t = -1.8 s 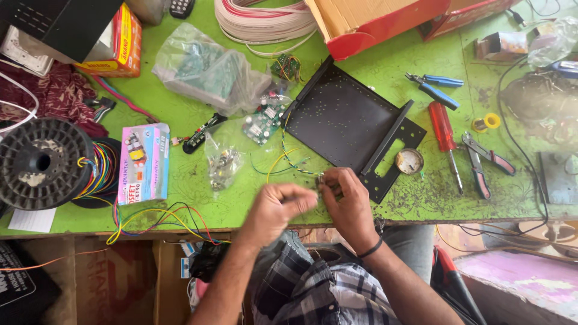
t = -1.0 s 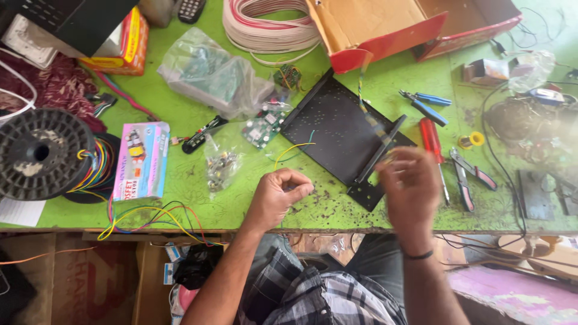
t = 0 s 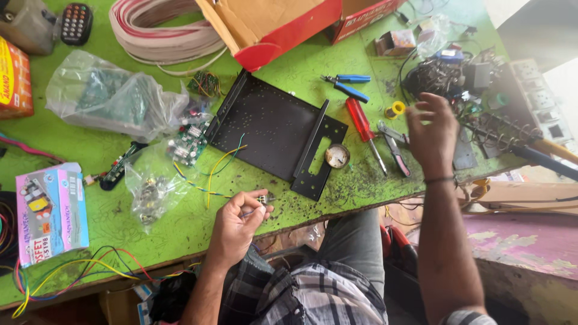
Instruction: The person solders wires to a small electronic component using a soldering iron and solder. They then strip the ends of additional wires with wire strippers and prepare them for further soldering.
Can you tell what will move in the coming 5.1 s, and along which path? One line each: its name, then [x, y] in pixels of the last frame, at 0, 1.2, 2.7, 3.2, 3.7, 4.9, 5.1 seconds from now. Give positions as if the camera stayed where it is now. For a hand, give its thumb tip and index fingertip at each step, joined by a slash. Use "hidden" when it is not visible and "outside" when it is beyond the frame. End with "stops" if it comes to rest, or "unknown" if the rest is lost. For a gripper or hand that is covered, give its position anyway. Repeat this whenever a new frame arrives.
small potentiometer with twisted wires: [263, 200] [263, 201] [263, 209] [261, 212] [257, 212] [263, 212] [263, 212]
yellow solder spool: [396, 110] [362, 169] stops
blue-handled soldering iron: [537, 158] [537, 158] hidden hidden [535, 154] [445, 198] [445, 198]
left hand: [263, 208]/[262, 209] [261, 205]/[259, 208] [261, 218]/[259, 219] [256, 216]/[255, 217] [250, 219]/[250, 219] [256, 214]/[256, 217] [256, 214]/[256, 217]
right hand: [406, 111]/[414, 101] [360, 180]/[374, 156] [277, 213]/[272, 204] [304, 222]/[302, 212] [572, 179]/[562, 176] [472, 198]/[471, 207] [471, 197]/[471, 207]

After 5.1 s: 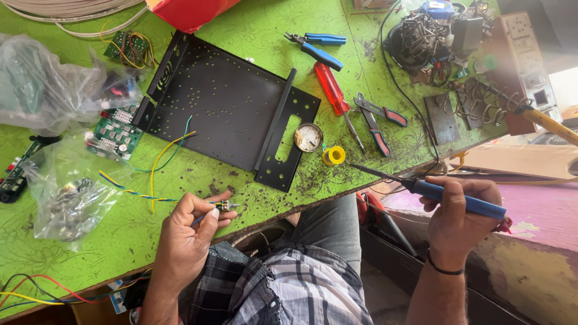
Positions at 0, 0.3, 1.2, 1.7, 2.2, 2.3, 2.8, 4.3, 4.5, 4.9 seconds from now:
blue-handled soldering iron: [431, 190] [431, 188] [424, 221] [313, 214] [296, 208] [295, 208] [291, 207] [295, 208] [325, 211] [349, 243]
right hand: [455, 180]/[454, 189] [455, 180]/[456, 189] [480, 205]/[459, 196] [345, 198]/[346, 195] [325, 195]/[326, 190] [322, 194]/[323, 192] [317, 193]/[319, 190] [321, 195]/[322, 193] [368, 202]/[361, 195] [382, 257]/[388, 237]

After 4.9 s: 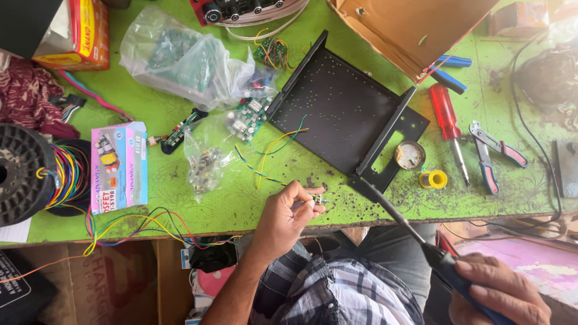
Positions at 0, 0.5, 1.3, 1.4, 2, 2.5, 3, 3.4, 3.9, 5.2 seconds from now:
small potentiometer with twisted wires: [318, 200] [343, 221] [347, 199] [348, 198] [345, 198] [343, 197] [346, 196] [340, 199] [333, 203] [328, 207]
blue-handled soldering iron: [449, 269] [399, 212] [391, 190] [391, 190] [388, 191] [387, 191] [391, 188] [387, 189] [375, 195] [491, 264]
short green wire: [288, 142] [288, 142] hidden hidden hidden hidden [297, 101] [319, 146] stops
short yellow wire: [268, 149] [268, 149] hidden hidden hidden hidden [296, 142] [321, 189] [349, 241] hidden
left hand: [312, 203]/[308, 206] [333, 232]/[330, 231] [308, 128]/[299, 120] [308, 137]/[295, 122] [307, 137]/[306, 122] [302, 116]/[301, 114] [294, 74]/[288, 68] [330, 200]/[333, 185] [335, 238]/[333, 230] [329, 217]/[323, 217]
right hand: [475, 299]/[486, 280] [358, 235]/[359, 230] [359, 209]/[358, 200] [359, 209]/[359, 200] [358, 210]/[357, 199] [357, 211]/[355, 202] [359, 209]/[356, 199] [356, 213]/[351, 201] [349, 221]/[341, 207] [494, 285]/[499, 263]

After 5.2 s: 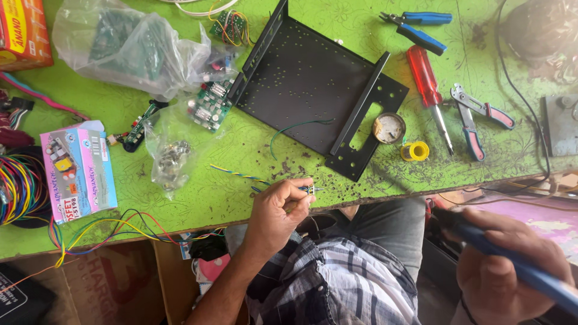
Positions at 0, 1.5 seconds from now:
blue-handled soldering iron: [474, 235] [401, 235]
right hand: [477, 256]/[482, 233] [403, 247]/[405, 229]

